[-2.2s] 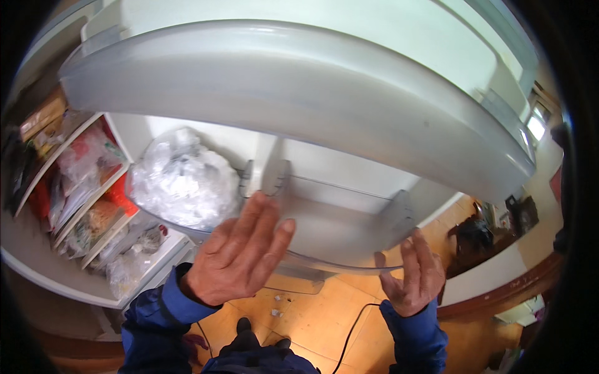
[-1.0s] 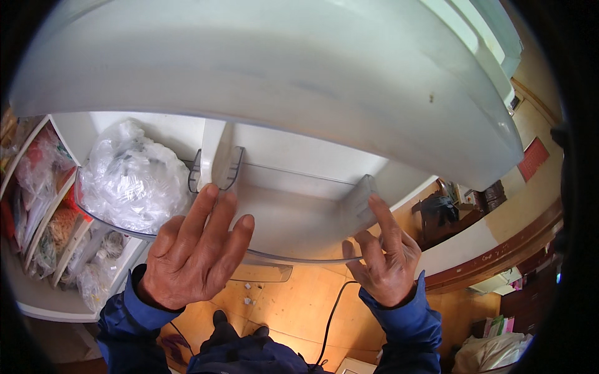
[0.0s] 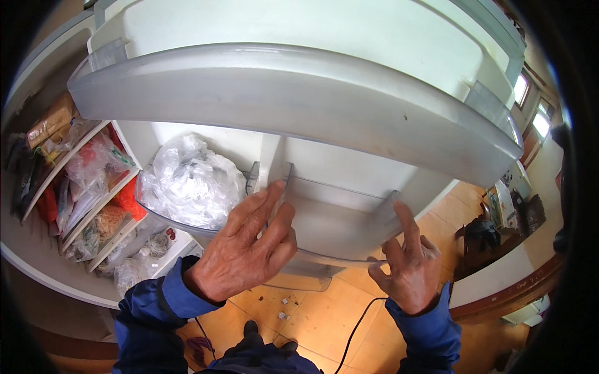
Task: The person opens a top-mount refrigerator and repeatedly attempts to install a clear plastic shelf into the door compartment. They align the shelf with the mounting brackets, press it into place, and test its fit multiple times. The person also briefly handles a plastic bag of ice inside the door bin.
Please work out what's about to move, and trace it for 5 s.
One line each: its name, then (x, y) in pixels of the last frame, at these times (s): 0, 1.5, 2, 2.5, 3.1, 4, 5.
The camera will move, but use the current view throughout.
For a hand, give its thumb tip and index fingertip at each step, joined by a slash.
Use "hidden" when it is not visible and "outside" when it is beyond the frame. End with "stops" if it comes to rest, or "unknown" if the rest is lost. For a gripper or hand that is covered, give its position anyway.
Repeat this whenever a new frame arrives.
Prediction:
small clear plastic door bin: (335, 223) (333, 219) (321, 213) (304, 230) (323, 228) (331, 225) (337, 218)
left hand: (268, 241)/(278, 236) (302, 242)/(319, 217) (290, 247)/(307, 230) (283, 268)/(289, 259) (296, 254)/(315, 242) (291, 243)/(311, 236) (299, 247)/(291, 194)
right hand: (386, 264)/(394, 258) (302, 160)/(314, 190) (349, 213)/(336, 190) (321, 216)/(288, 180) (301, 248)/(300, 184) (298, 247)/(296, 181) (368, 259)/(403, 225)

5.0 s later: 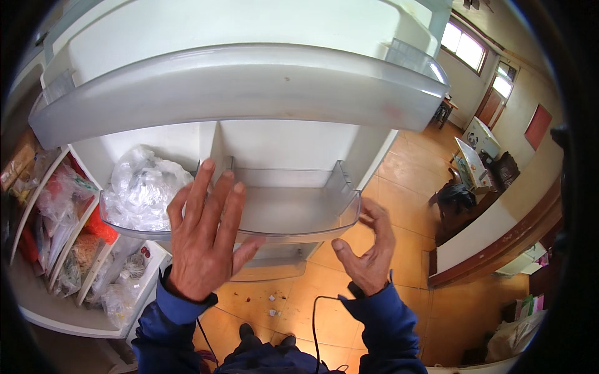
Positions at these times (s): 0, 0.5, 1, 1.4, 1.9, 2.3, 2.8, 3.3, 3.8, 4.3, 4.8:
small clear plastic door bin: (288, 203) (281, 203) (276, 201) (279, 201) (287, 194) (286, 197) (288, 204) (289, 203) (264, 220) (276, 211) (296, 213)
left hand: (257, 238)/(237, 187) (254, 239)/(236, 173) (244, 243)/(244, 178) (227, 241)/(247, 178) (235, 240)/(247, 175) (234, 243)/(248, 181) (232, 242)/(248, 181) (229, 255)/(247, 225) (241, 274)/(225, 251) (238, 262)/(236, 234) (239, 234)/(263, 234)
right hand: (331, 238)/(360, 199) (311, 240)/(341, 205) (339, 224)/(316, 214) (335, 215)/(307, 205) (345, 220)/(326, 208) (327, 226)/(346, 220) (302, 227)/(327, 228) (315, 234)/(322, 224) (260, 198)/(228, 174) (264, 185)/(238, 172) (246, 161)/(256, 169)

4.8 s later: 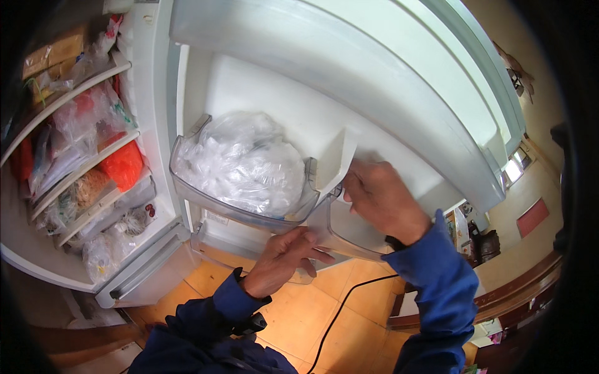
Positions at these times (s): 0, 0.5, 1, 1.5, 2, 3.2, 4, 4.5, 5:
small clear plastic door bin: (356, 228) (352, 231) (352, 231) (347, 224) (344, 224) (360, 228) stops
crumpled white translucent plastic bag: (243, 165) (243, 165) (243, 165) (243, 165) (243, 165) (243, 165) (243, 165) (251, 167) (244, 124)
left hand: (309, 232)/(323, 238) (311, 232)/(326, 235) (307, 229)/(324, 231) (299, 239)/(316, 233) (293, 251)/(308, 237) (167, 168)/(176, 168) (238, 202)/(253, 137) (232, 170)/(234, 152) (222, 122)/(222, 112)
right hand: (350, 174)/(349, 182) (347, 179)/(346, 200) (344, 180)/(343, 193) (342, 234)/(351, 185) (332, 238)/(342, 183) (282, 232)/(262, 218) (290, 235)/(262, 217) (296, 310)/(285, 306) (299, 319)/(290, 317)

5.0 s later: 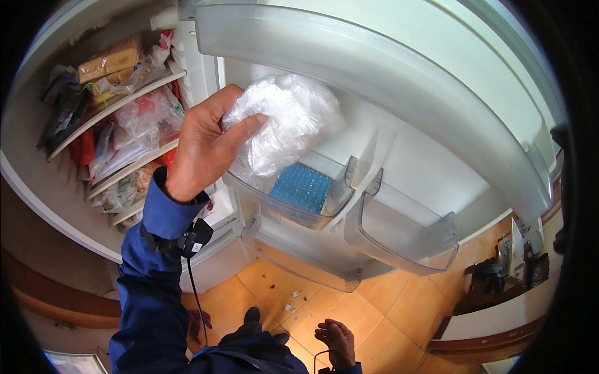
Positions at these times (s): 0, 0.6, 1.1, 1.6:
crumpled white translucent plastic bag: (284, 122) (280, 124) (198, 123) (142, 173)
left hand: (263, 119)/(264, 111) (252, 124)/(255, 103) (164, 129)/(163, 92) (97, 176)/(102, 138)
right hand: (334, 324)/(327, 321) (320, 323)/(314, 320) (316, 326)/(310, 322) (318, 328)/(312, 325)

